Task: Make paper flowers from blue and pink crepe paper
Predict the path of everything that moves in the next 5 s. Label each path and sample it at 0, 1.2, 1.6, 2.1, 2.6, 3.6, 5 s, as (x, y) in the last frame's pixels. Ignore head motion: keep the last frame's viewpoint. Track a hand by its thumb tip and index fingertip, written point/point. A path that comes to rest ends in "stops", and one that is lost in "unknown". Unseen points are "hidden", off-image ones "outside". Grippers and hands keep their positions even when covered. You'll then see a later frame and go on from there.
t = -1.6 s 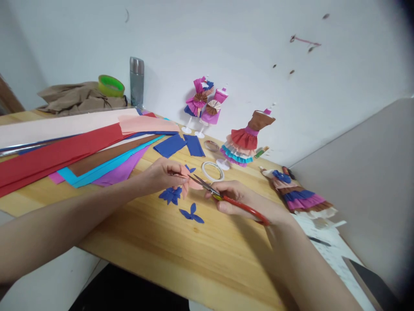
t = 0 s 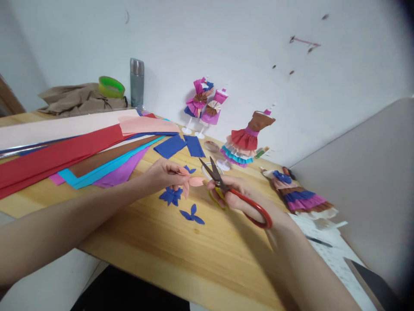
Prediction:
scissors with red and yellow handles: (228, 190) (224, 195) (222, 197) (221, 196) (226, 189) (204, 191) (215, 182)
pink crepe paper flower cutouts: (188, 180) (183, 165) (183, 165) (183, 166) (185, 171) (189, 195) (190, 190)
left hand: (190, 181)/(188, 187) (185, 167)/(180, 177) (186, 167)/(182, 176) (187, 167)/(184, 178) (188, 171)/(187, 182) (191, 199)/(188, 207) (197, 187)/(193, 198)
right hand: (226, 196)/(209, 193) (215, 199)/(205, 198) (211, 201)/(203, 201) (211, 199)/(203, 201) (218, 190)/(205, 191) (185, 194)/(190, 181) (195, 183)/(200, 172)

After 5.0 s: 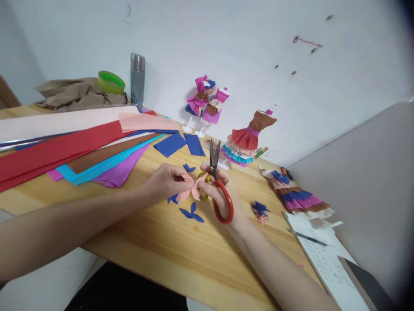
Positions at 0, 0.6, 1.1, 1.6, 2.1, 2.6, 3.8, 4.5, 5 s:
scissors with red and yellow handles: (217, 181) (209, 191) (210, 193) (215, 196) (226, 208) (222, 214) stops
pink crepe paper flower cutouts: (191, 188) (190, 196) (190, 201) (181, 157) (180, 156) (187, 172) (186, 179) stops
left hand: (198, 186)/(194, 196) (190, 200)/(185, 210) (192, 201)/(186, 212) (185, 156)/(173, 171) (182, 155)/(178, 167) (187, 172)/(184, 183) (188, 182)/(178, 188) (185, 184)/(178, 188) (180, 184)/(177, 189)
right hand: (196, 182)/(201, 170) (189, 194)/(192, 179) (187, 198)/(191, 182) (200, 205)/(194, 196) (219, 218)/(213, 206) (216, 181)/(212, 174) (186, 183)/(189, 184) (188, 183)/(189, 184) (187, 180)/(190, 183)

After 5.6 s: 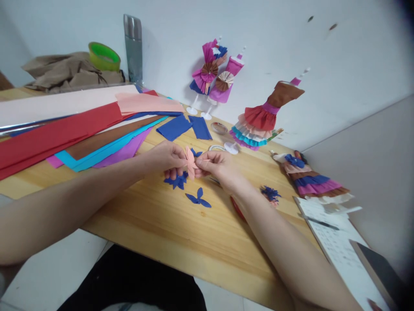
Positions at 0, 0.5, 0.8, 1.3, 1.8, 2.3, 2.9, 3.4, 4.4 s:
pink crepe paper flower cutouts: (191, 162) (192, 161) (192, 161) (193, 163) (197, 162) (196, 162) (183, 173) (183, 177) (179, 179)
left hand: (186, 165)/(184, 169) (185, 159)/(185, 166) (184, 156)/(186, 163) (187, 154)/(185, 162) (193, 157)/(191, 163) (194, 158)/(187, 166) (179, 174)/(174, 178) (176, 177)/(174, 180) (175, 177)/(172, 180)
right hand: (193, 162)/(198, 166) (193, 158)/(199, 166) (195, 156)/(203, 167) (200, 158)/(205, 162) (201, 151)/(194, 160) (197, 160)/(200, 161) (183, 174)/(188, 175) (186, 176)/(184, 179) (183, 177)/(181, 179)

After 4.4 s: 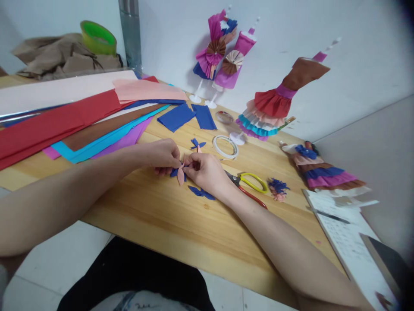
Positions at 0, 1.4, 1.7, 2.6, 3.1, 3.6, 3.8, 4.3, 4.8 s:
left hand: (177, 169)/(174, 172) (178, 171)/(177, 178) (177, 171)/(176, 176) (176, 171)/(175, 177) (178, 173)/(174, 175) (179, 174)/(173, 174) (179, 175)/(174, 174) (173, 160)/(171, 163) (181, 176)/(176, 175)

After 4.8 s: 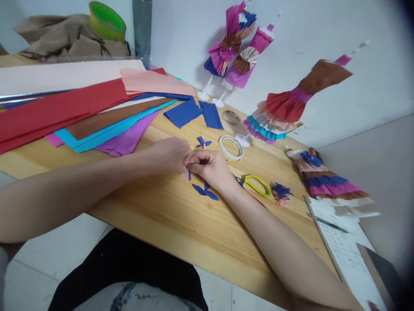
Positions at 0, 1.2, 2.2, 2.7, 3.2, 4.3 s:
left hand: (186, 173)/(180, 172) (184, 160)/(189, 167) (181, 161)/(181, 167) stops
right hand: (189, 166)/(188, 169) (191, 167)/(192, 168) (192, 167)/(190, 166) (203, 169)/(192, 172) (199, 169)/(188, 172) (197, 168)/(186, 170)

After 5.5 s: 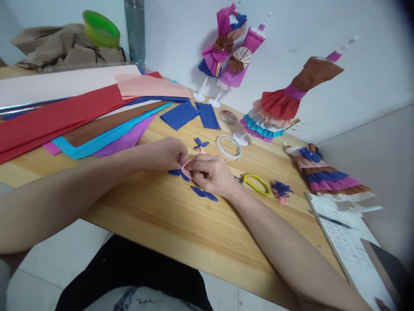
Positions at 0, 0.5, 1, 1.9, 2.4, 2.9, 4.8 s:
pink crepe paper flower cutouts: (186, 168) (186, 168) (187, 167) (204, 161) (205, 164) (200, 161) (200, 150)
left hand: (178, 164)/(178, 169) (178, 165)/(176, 169) (177, 164)/(177, 169) (202, 148)/(197, 160) (210, 162)/(203, 174) (201, 162)/(191, 171) (193, 132)/(191, 144)
right hand: (197, 171)/(185, 175) (197, 172)/(183, 173) (195, 170)/(184, 174) (243, 138)/(237, 143) (241, 140)/(232, 149) (235, 133)/(226, 136) (207, 157)/(198, 138)

